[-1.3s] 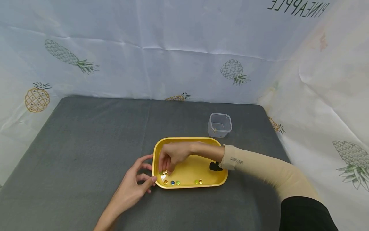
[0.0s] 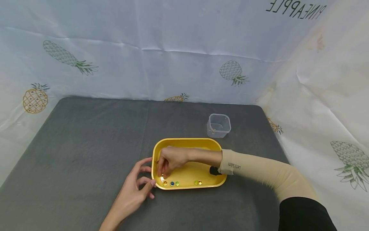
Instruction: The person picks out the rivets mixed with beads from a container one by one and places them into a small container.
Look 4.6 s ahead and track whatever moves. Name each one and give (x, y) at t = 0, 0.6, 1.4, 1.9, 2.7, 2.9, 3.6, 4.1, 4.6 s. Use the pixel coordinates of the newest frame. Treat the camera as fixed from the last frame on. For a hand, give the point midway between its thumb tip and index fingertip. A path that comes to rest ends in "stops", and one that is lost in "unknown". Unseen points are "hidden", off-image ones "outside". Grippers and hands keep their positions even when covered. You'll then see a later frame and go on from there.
small brass rivet: (163, 175) (163, 173) (163, 172) (166, 160) (179, 139) (184, 135) (203, 124) (209, 120) (213, 118)
right hand: (160, 180) (160, 180) (162, 173) (166, 162) (182, 141) (187, 137) (207, 125) (213, 121) (217, 119)

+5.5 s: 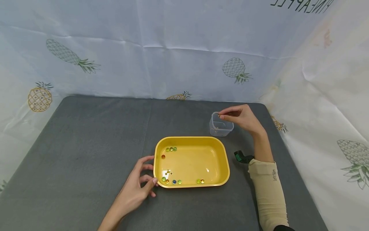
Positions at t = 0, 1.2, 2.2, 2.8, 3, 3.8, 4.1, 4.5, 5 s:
right hand: (222, 117) (221, 118) (221, 119) (221, 119) (221, 119) (221, 118) (220, 118) (215, 120) (202, 129)

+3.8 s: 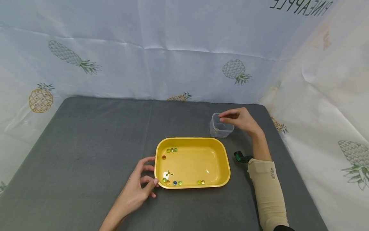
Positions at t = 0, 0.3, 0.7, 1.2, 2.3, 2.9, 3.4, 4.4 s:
right hand: (222, 119) (220, 119) (216, 120) (203, 129) (180, 147) (170, 158) (166, 167) (164, 179)

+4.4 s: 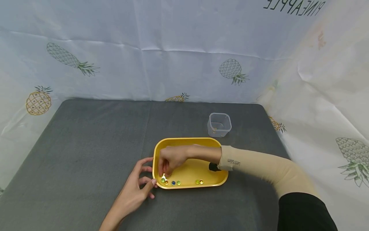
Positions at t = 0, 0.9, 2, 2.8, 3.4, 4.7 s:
small brass rivet: hidden hidden (163, 167) (167, 157) (172, 144) (201, 123)
right hand: (163, 178) (163, 178) (162, 169) (166, 160) (172, 147) (205, 125)

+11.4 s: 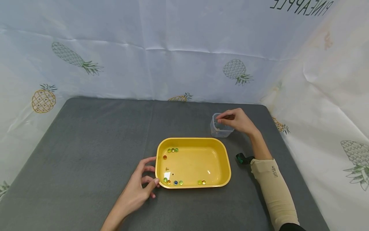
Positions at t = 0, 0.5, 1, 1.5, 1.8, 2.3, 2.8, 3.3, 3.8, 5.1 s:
right hand: (219, 121) (219, 120) (215, 120) (206, 124) (199, 126) (187, 135) (175, 146) (167, 159) (164, 168) (166, 175)

